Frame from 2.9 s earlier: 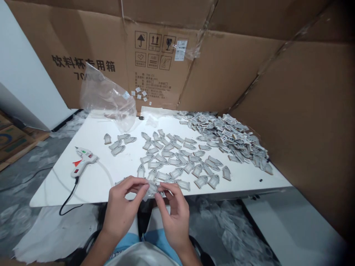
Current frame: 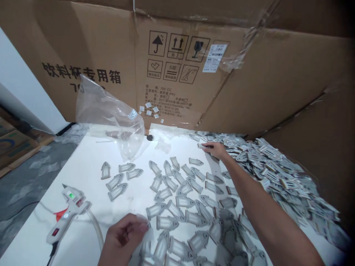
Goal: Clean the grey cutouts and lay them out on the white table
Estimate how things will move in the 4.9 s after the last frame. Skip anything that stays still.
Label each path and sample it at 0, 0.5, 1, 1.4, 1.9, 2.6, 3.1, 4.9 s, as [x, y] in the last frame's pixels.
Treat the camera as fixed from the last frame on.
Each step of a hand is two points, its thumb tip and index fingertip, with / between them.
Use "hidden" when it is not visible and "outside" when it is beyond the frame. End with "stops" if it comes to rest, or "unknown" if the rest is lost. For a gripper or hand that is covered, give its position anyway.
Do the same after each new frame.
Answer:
grey arched cutout: [204, 146] [204, 147] [178, 177] [178, 185] [158, 238] outside outside [194, 162]
left hand: [146, 222]/[146, 228] [138, 252]/[138, 254] [155, 253]/[151, 259] [151, 248]/[146, 251] [158, 255]/[160, 256] outside outside [133, 262]/[131, 246]
right hand: [201, 144]/[204, 145] [199, 146]/[201, 145] [178, 182]/[177, 174] [178, 195]/[177, 183] [167, 259]/[156, 247] outside outside [200, 150]/[204, 149]

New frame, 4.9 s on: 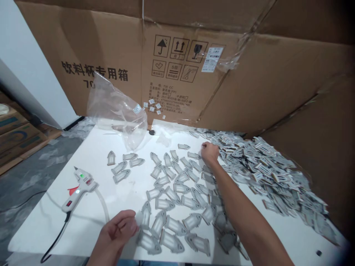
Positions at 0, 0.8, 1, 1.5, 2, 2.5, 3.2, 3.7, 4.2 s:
grey arched cutout: [204, 146] [208, 161] [190, 200] outside outside outside [145, 264] stops
left hand: [136, 221]/[134, 215] [135, 248]/[136, 237] outside/[136, 262] outside outside outside outside outside outside
right hand: [199, 146]/[203, 146] [208, 164]/[207, 158] [194, 211]/[192, 202] outside outside outside outside/[148, 265] outside/[151, 263] outside/[151, 265]

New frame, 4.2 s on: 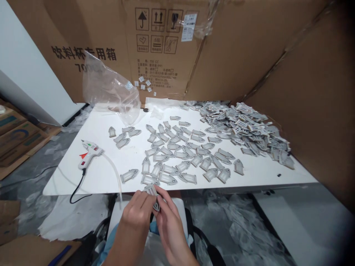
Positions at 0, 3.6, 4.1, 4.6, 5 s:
grey arched cutout: [153, 197] [143, 122] stops
grey arched cutout: hidden hidden [185, 109] [156, 156] [145, 203]
right hand: [159, 195]/[155, 187] [181, 110]/[181, 111] [182, 105]/[185, 105] [156, 155]/[160, 149] [146, 210]/[150, 193]

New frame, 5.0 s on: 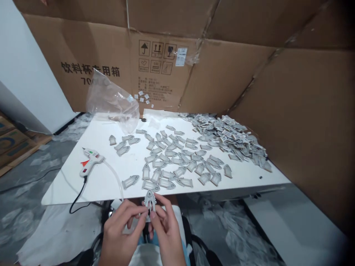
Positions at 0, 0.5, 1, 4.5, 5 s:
grey arched cutout: [150, 205] [151, 211] [149, 214] [105, 182] [105, 182]
grey arched cutout: hidden hidden hidden [175, 200] [169, 217]
left hand: [143, 212]/[147, 210] [146, 231]/[154, 225] [146, 232]/[156, 223] unknown
right hand: [152, 210]/[153, 196] [156, 221]/[153, 203] [157, 223]/[153, 206] [176, 201]/[175, 200] [153, 220]/[162, 223]

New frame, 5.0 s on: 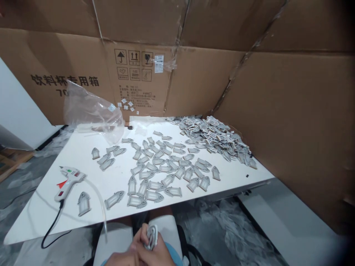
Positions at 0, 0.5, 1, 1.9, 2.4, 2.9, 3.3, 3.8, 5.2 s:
grey arched cutout: [152, 236] [156, 228] [149, 232] [147, 236] [145, 236] [142, 241] [124, 235] [107, 223] [99, 166]
right hand: [132, 244]/[146, 243] [148, 217]/[148, 231] [157, 209]/[141, 232] [152, 212]/[144, 252] [150, 209]/[144, 254] [146, 212]/[136, 255] [130, 220]/[124, 237] [118, 223]/[121, 224] [196, 142]/[194, 141]

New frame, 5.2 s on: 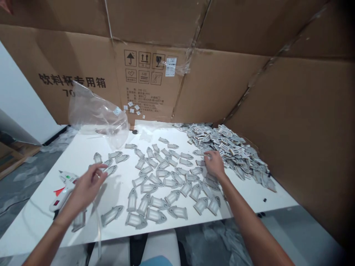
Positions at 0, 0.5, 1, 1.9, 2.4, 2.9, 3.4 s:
grey arched cutout: [98, 174] [91, 173] stops
grey arched cutout: hidden [201, 149] [160, 236] outside outside outside outside
right hand: [205, 155]/[203, 153] [197, 148]/[199, 150] [158, 243]/[158, 233] outside/[134, 265] outside outside/[130, 265] outside

